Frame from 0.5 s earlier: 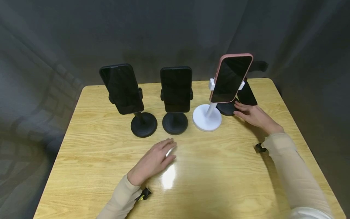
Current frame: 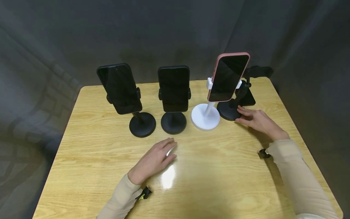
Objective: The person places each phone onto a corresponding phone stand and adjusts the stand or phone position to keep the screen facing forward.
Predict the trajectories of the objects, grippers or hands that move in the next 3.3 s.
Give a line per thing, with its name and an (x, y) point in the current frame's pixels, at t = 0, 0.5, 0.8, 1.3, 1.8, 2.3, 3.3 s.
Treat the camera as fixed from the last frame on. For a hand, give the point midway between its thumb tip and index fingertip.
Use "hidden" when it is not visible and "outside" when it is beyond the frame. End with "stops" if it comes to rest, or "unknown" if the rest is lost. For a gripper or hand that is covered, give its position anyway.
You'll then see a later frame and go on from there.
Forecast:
black phone stand with jointed arm: (238, 99) (242, 101) (245, 102) stops
right hand: (241, 115) (244, 119) (246, 122) (246, 120) (248, 112) (252, 103) unknown

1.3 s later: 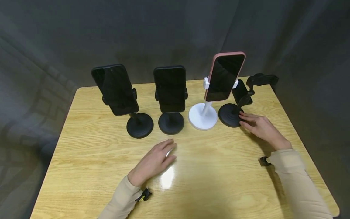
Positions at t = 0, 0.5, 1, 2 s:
right hand: (243, 120) (245, 111) (250, 102) unknown

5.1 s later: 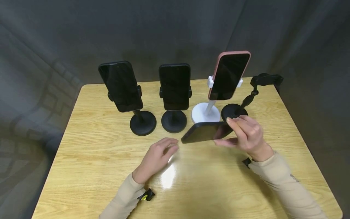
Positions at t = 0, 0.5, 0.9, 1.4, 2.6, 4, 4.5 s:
black phone with purple side button: (208, 132) (191, 149) (185, 157) (181, 162) (183, 148) (190, 144) (197, 145)
left hand: (180, 146) (180, 144) (181, 151) (181, 163) (185, 152) (190, 153) (197, 154)
right hand: (224, 131) (208, 142) (200, 149) (195, 154) (197, 135) (192, 134) (199, 136)

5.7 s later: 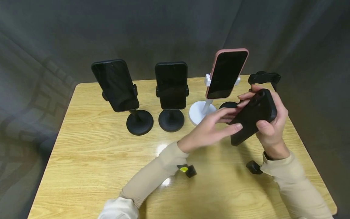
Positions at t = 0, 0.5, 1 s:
black phone with purple side button: (253, 117) (266, 100) hidden
left hand: (243, 118) (255, 96) unknown
right hand: (257, 102) (272, 83) unknown

